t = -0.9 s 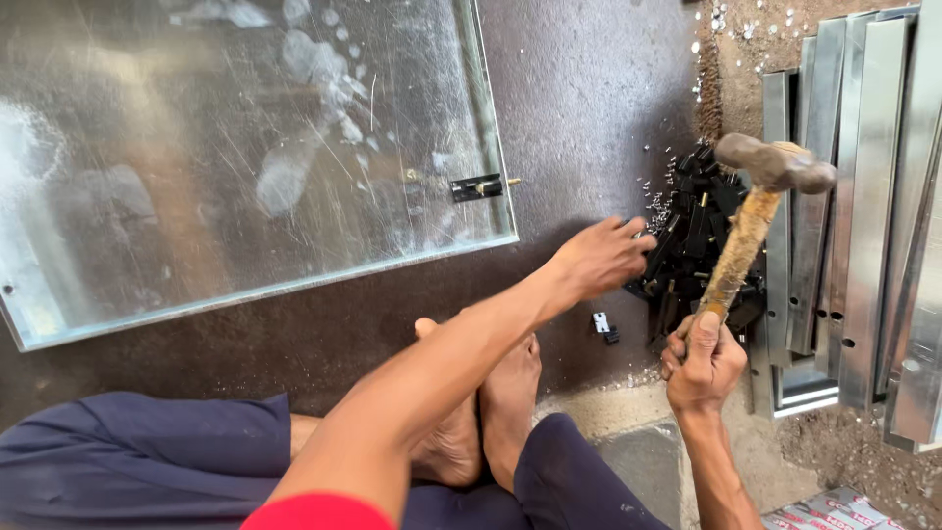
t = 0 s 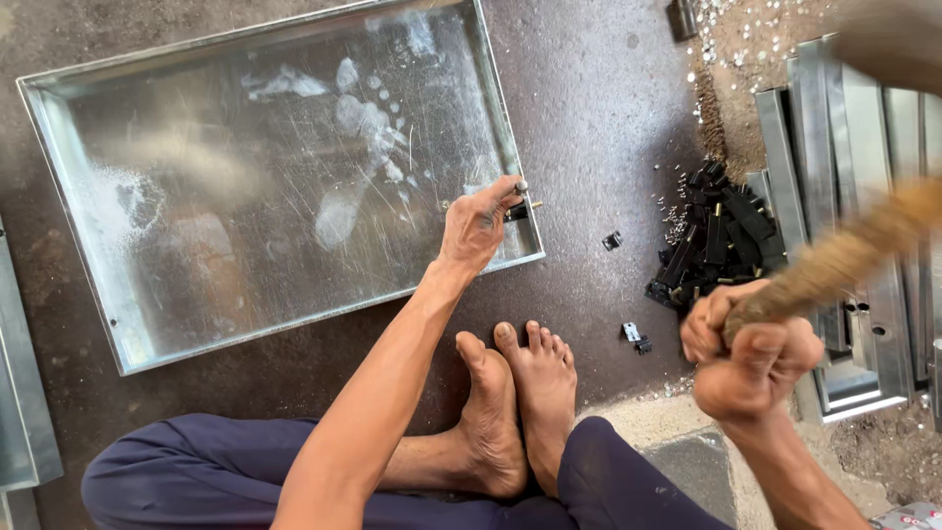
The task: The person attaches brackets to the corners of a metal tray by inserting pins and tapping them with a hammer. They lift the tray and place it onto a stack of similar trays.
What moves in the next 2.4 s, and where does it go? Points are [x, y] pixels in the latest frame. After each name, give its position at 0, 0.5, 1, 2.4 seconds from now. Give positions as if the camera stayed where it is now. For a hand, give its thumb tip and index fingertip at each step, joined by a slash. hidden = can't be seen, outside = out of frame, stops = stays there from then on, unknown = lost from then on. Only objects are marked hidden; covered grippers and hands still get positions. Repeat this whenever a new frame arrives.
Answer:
wooden-handled hammer: [861, 236] [573, 238] [618, 276] [719, 209]
thin silver punch rod: [518, 190] [542, 216] [566, 242] [566, 242]
short thick dark metal punch: [681, 18] [681, 18] [681, 18] [514, 210]
left hand: [508, 197]/[517, 174] [511, 201]/[518, 187] [643, 83]/[640, 54] [508, 216]/[519, 194]
right hand: [770, 343]/[713, 329] [623, 302]/[630, 326] [642, 340]/[640, 353] [711, 332]/[675, 325]

